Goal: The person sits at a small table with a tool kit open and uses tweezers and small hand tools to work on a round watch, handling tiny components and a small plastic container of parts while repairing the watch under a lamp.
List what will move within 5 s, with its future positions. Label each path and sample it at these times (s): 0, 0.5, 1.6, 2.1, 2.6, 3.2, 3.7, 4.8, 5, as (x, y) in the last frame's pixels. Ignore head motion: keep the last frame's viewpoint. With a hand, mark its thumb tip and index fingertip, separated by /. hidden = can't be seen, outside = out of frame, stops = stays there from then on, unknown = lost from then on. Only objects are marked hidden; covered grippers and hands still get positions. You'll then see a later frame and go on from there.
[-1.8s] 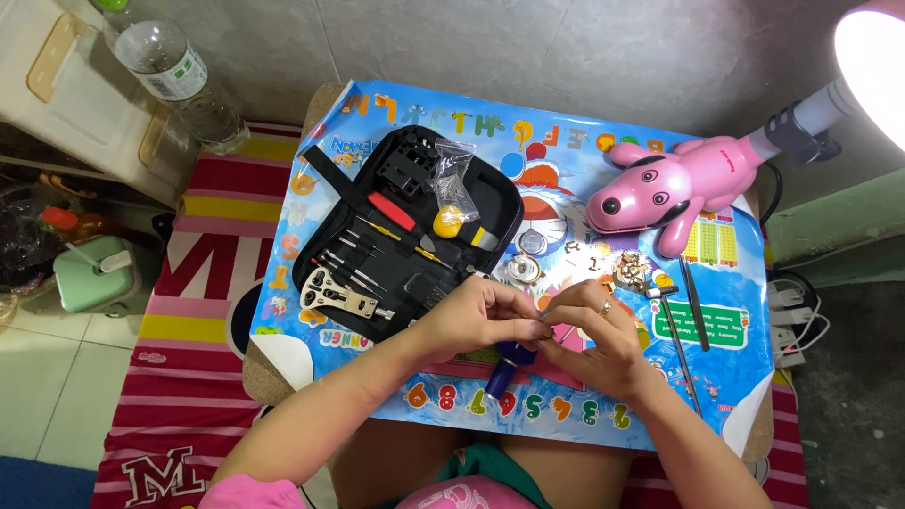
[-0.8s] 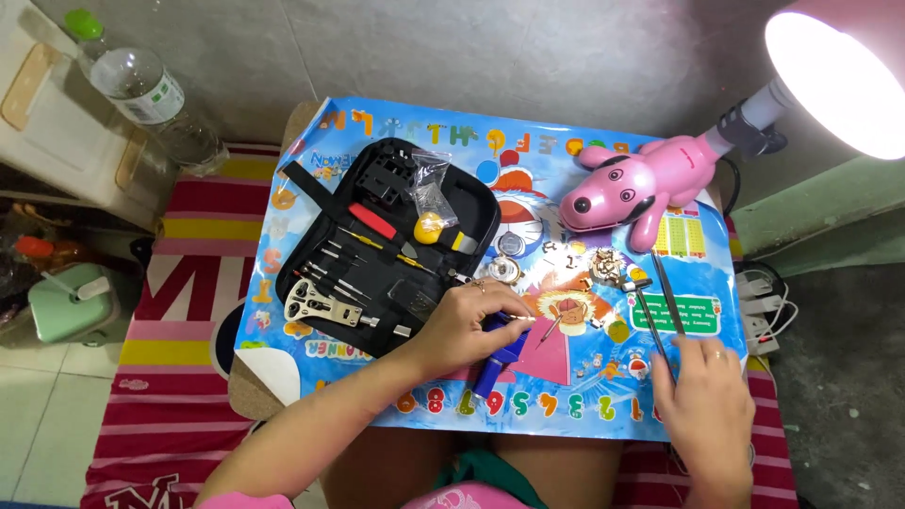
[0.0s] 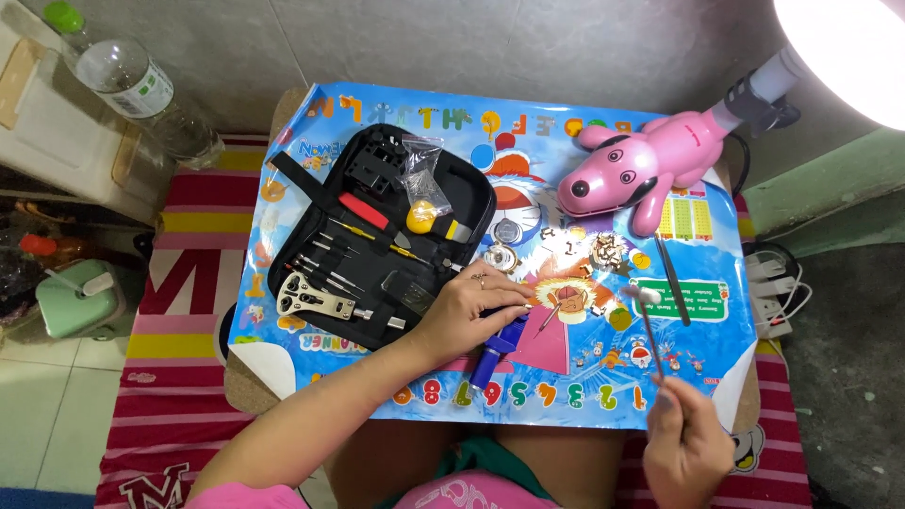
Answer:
small watchmaker's hammer: (649, 334) (566, 350) (612, 338) (676, 318) stops
metal watch band piece: (519, 308) (517, 310) (509, 310) (505, 280) (505, 279) (502, 268) (508, 277) (512, 283) (512, 283)
left hand: (520, 313)/(529, 307) (517, 316)/(529, 305) (515, 316)/(518, 307) (507, 288)/(509, 281) (511, 284)/(511, 279) (502, 275)/(501, 258) (503, 277)/(500, 270) (515, 291)/(511, 277) (515, 294)/(511, 277)
right hand: (655, 393)/(660, 382) (592, 401)/(598, 392) (629, 387)/(637, 380) (678, 360)/(689, 348) (592, 301)/(591, 301) (536, 270)/(530, 264) (528, 285)/(517, 275) (528, 286)/(523, 280) (528, 289)/(522, 283)

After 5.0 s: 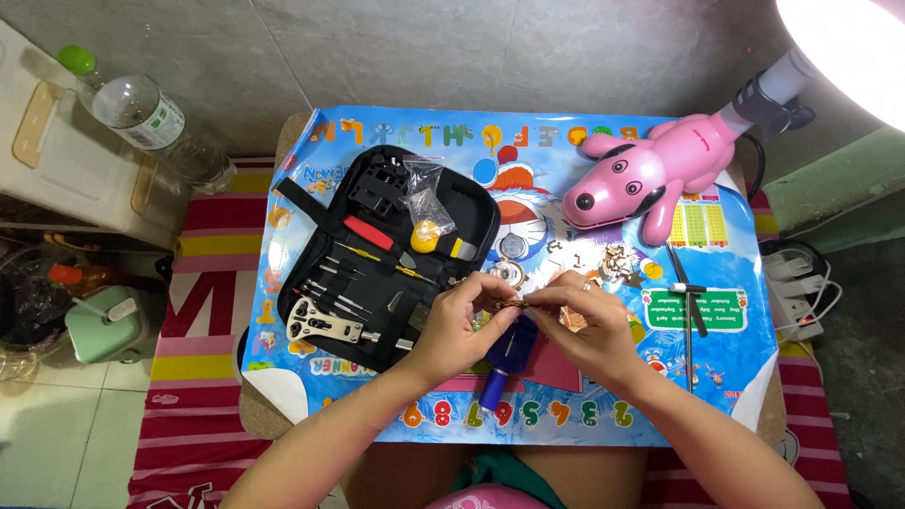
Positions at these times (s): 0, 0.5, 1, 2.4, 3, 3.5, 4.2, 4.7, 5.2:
metal watch band piece: (515, 301) (514, 308) (516, 318) (519, 328) stops
left hand: (518, 311)/(514, 295) (516, 316)/(516, 287) (514, 322)/(517, 281) (521, 330)/(519, 278) (520, 328)/(522, 285) (520, 328)/(523, 287) (520, 329)/(519, 290) (516, 324)/(516, 292) (515, 334)/(521, 293)
right hand: (531, 306)/(524, 302) (530, 310)/(527, 310) (533, 320)/(525, 323) (611, 291)/(605, 288) (578, 295)/(582, 301) (572, 312)/(572, 316) (551, 334)/(548, 322) (551, 325)/(544, 324) (537, 335)/(534, 322)

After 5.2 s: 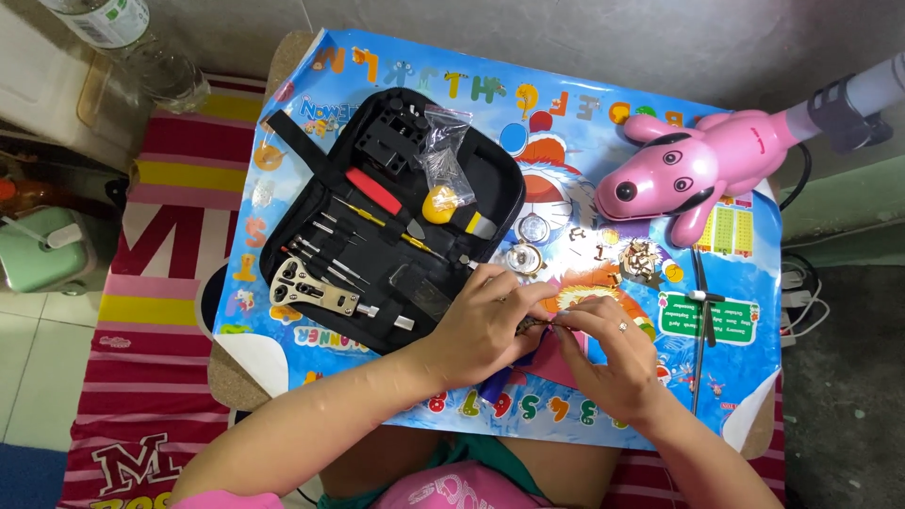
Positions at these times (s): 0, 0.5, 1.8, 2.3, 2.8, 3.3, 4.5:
small watchmaker's hammer: (701, 339) (701, 339) (714, 347) (603, 377) (584, 368) (584, 362) hidden
right hand: (558, 330)/(563, 318) (553, 329)/(555, 318) (708, 384)/(718, 364) (605, 410)/(611, 387) (591, 404)/(598, 383) (591, 402)/(599, 382) (636, 310)/(630, 309)

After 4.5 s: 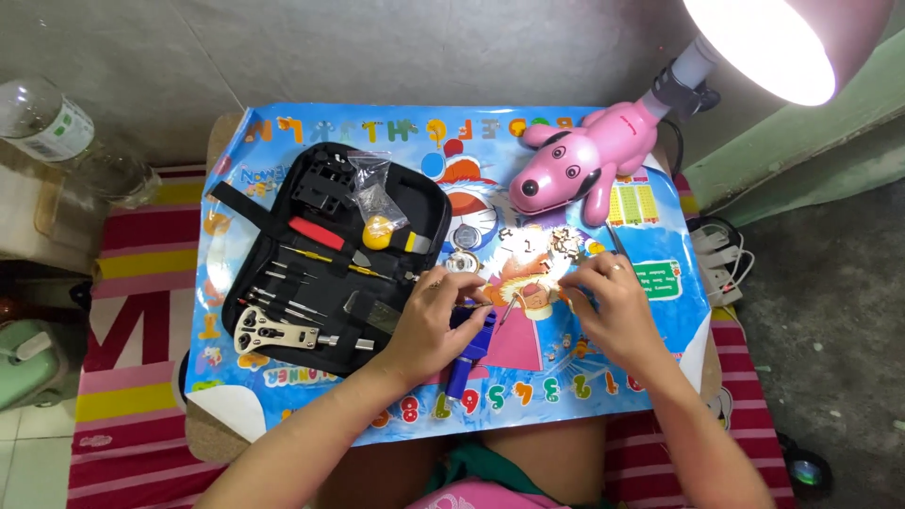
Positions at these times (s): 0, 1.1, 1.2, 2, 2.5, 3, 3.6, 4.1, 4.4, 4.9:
right hand: (570, 288)/(563, 288) (502, 298)/(493, 292) (500, 298)/(490, 292) (520, 287)/(520, 277) (544, 279)/(539, 277) (548, 263)/(534, 258) (550, 266)/(538, 259) (538, 276)/(538, 279) (540, 280)/(535, 277) (535, 304)/(536, 278)

